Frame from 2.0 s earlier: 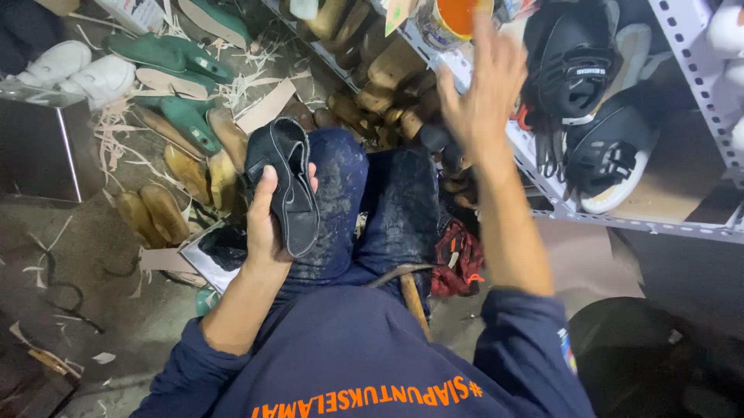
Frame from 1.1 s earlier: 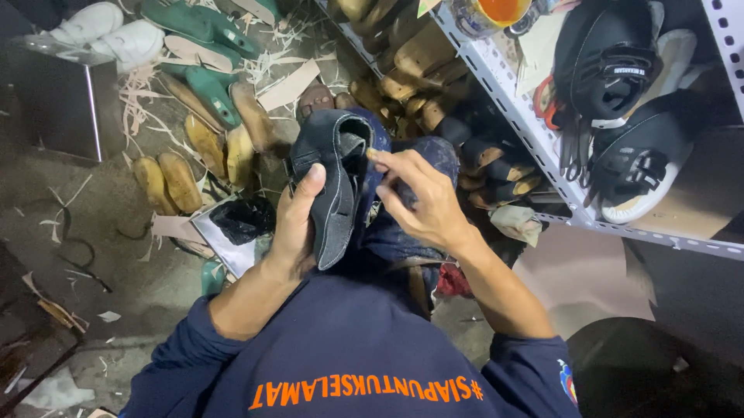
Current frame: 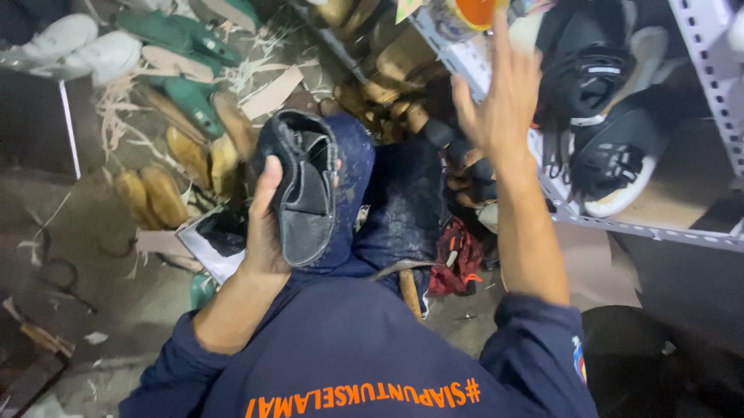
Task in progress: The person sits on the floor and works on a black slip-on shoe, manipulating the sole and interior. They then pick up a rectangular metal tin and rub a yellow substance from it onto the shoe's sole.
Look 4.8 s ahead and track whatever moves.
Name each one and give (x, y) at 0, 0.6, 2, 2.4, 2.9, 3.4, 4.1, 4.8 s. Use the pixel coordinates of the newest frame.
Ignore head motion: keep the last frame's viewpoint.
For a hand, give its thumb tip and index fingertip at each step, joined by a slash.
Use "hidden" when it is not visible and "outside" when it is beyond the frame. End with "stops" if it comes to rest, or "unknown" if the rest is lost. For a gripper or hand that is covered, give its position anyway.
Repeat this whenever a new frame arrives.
black slip-on shoe upper: (299, 186) (295, 165) (275, 157) (269, 138) (267, 135) (246, 147) (236, 154) (360, 195)
left hand: (275, 158)/(324, 153) (264, 141)/(304, 138) (235, 148)/(296, 130) (223, 130)/(285, 101) (218, 144)/(303, 109) (200, 194)/(279, 109) (293, 105)/(220, 188) (336, 250)/(340, 174)
right hand: (459, 79)/(473, 48) (465, 88)/(475, 64) (450, 45)/outside (473, 76)/(484, 55) (356, 255)/(346, 224) (322, 284)/(324, 239) (385, 228)/(396, 174) (380, 178)/(436, 117)

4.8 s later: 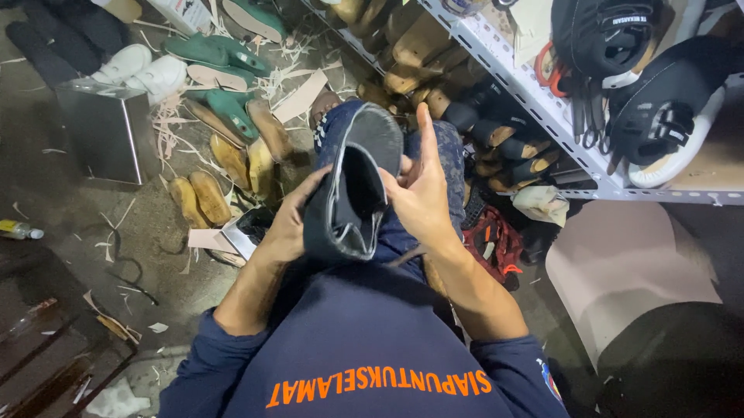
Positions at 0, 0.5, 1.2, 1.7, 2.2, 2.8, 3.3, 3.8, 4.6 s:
black slip-on shoe upper: (355, 186) (348, 185) (330, 182) (308, 166) (321, 204) (315, 199) (304, 177) (294, 187) (312, 194)
left hand: (332, 238)/(338, 168) (336, 212)/(337, 173) (331, 195)/(325, 165) (313, 179)/(308, 144) (353, 207)/(348, 185) (347, 184)/(331, 157) (345, 195)/(314, 161) (319, 197)/(296, 183) (305, 200)/(293, 174)
right hand: (372, 167)/(423, 103) (391, 177)/(451, 117) (457, 38)/outside (479, 66)/(489, 28) (397, 191)/(380, 166) (383, 218)/(375, 175) (358, 257)/(346, 237) (355, 244)/(342, 210) (459, 105)/(484, 59)

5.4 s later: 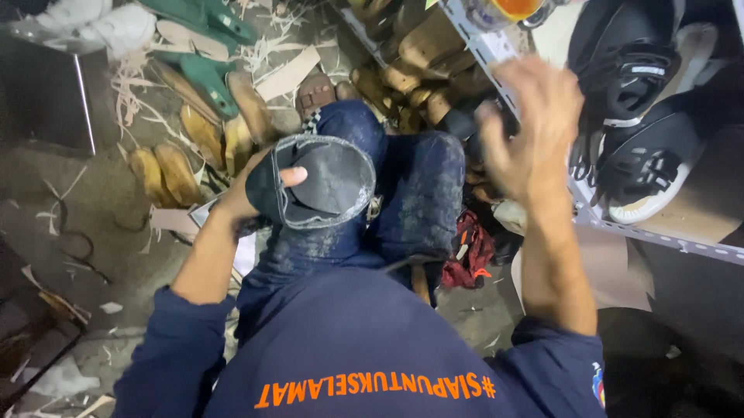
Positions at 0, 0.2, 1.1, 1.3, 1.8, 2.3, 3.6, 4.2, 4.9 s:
black slip-on shoe upper: (312, 181) (316, 180) (316, 175) (313, 177) (304, 155) (305, 151) (313, 164) (210, 146) (103, 149)
left hand: (306, 175)/(317, 147) (319, 174)/(326, 149) (304, 164)/(313, 142) (302, 164)/(311, 142) (300, 140)/(319, 112) (318, 148)/(327, 111) (304, 157)/(294, 133) (201, 152)/(195, 130) (102, 164)/(68, 135)
right hand: (482, 109)/(485, 77) (374, 202)/(370, 157) (484, 81)/(539, 29) (479, 16)/outside (496, 61)/(504, 49) (359, 192)/(347, 158) (364, 185)/(360, 157) (482, 161)/(516, 130) (500, 172)/(522, 151)

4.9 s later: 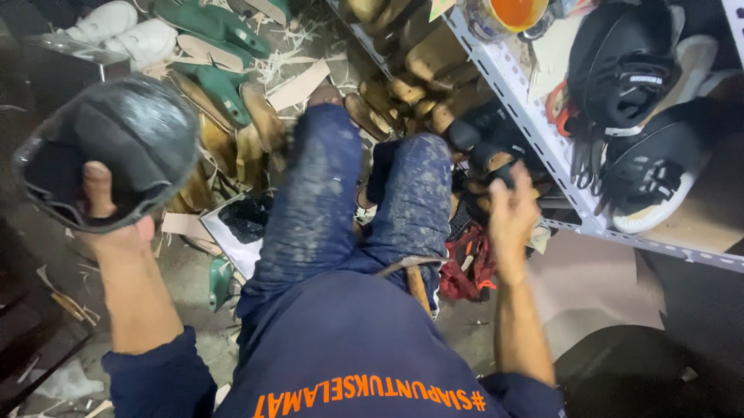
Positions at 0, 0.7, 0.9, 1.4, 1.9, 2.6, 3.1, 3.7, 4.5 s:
black slip-on shoe upper: (110, 153) (350, 186) (350, 183) (338, 180) (341, 180) (354, 181) (354, 180) (339, 180) (343, 180)
left hand: (109, 168)/(79, 140) (337, 177)/(327, 159) (339, 167)/(316, 172) (340, 169)/(336, 158) (343, 165)/(339, 158) (342, 166)/(340, 159) (342, 161)/(328, 169) (333, 161)/(337, 166) (345, 160)/(337, 163)
right hand: (491, 184)/(512, 163) (513, 32)/outside (500, 92)/(501, 88) (361, 226)/(355, 190) (354, 211)/(345, 174) (478, 36)/outside (486, 84)/(492, 72) (345, 209)/(341, 168) (360, 225)/(346, 199)

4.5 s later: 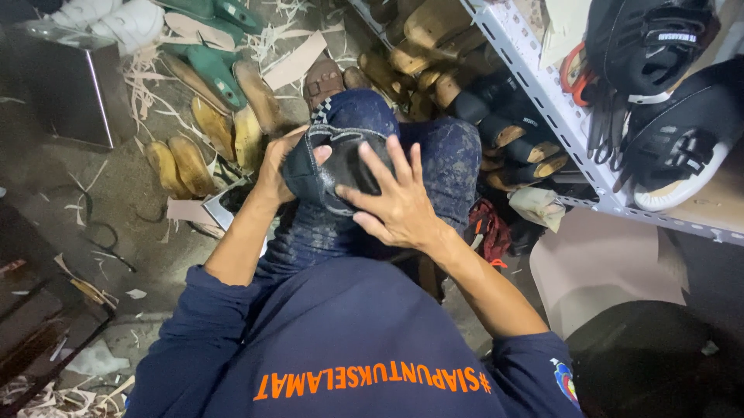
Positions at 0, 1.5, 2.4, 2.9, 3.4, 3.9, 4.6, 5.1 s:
black slip-on shoe upper: (335, 170) (322, 158) (395, 149) (419, 108) outside outside outside outside
left hand: (335, 149)/(327, 151) (304, 141)/(298, 135) (343, 188)/(344, 128) (357, 161)/(369, 122) (395, 34)/(402, 6) outside outside outside
right hand: (353, 218)/(339, 190) (386, 190)/(392, 169) (409, 233)/(457, 157) (397, 196)/(520, 153) (429, 170)/(497, 131) (424, 193)/(460, 138) (433, 189)/(472, 144) (437, 195)/(481, 155)

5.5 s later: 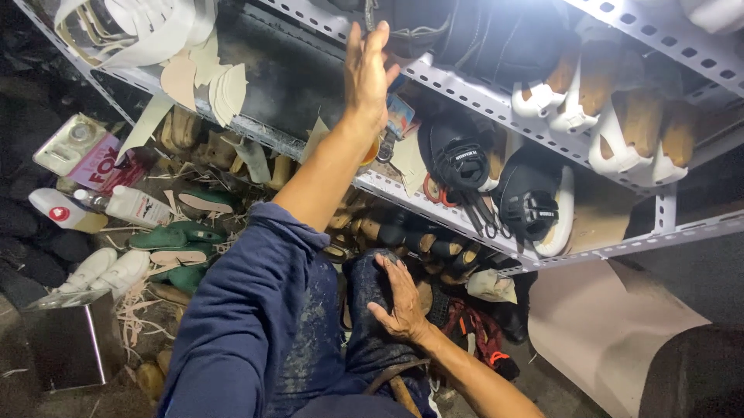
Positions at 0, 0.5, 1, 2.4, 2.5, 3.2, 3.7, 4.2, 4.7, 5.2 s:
black slip-on shoe upper: (409, 26) (430, 34) hidden hidden hidden hidden hidden hidden hidden hidden
rectangular metal tin with yellow patch: (209, 393) (209, 393) (209, 393) (273, 377) (269, 372) (61, 346) (58, 398) (174, 348) (217, 341) (206, 324)
crumpled black plastic bag: (219, 367) (219, 367) (219, 367) (219, 367) (219, 367) (147, 312) (372, 286) (365, 289) stops
left hand: (381, 27)/(353, 21) (407, 31)/(380, 7) (147, 266)/(158, 266) (274, 360)/(268, 358) (266, 358)/(263, 359) (75, 352)/(13, 353) (49, 362)/(41, 357) (161, 304)/(147, 281) (181, 362)/(156, 329) (120, 182)/(106, 161)
right hand: (370, 303)/(385, 261) (372, 301)/(391, 260) (395, 292)/(416, 261) (339, 314)/(344, 272) (342, 314)/(349, 272) (199, 305)/(205, 232) (382, 302)/(393, 249) (356, 290)/(360, 254) (318, 249)/(324, 210) (324, 258)/(334, 224)

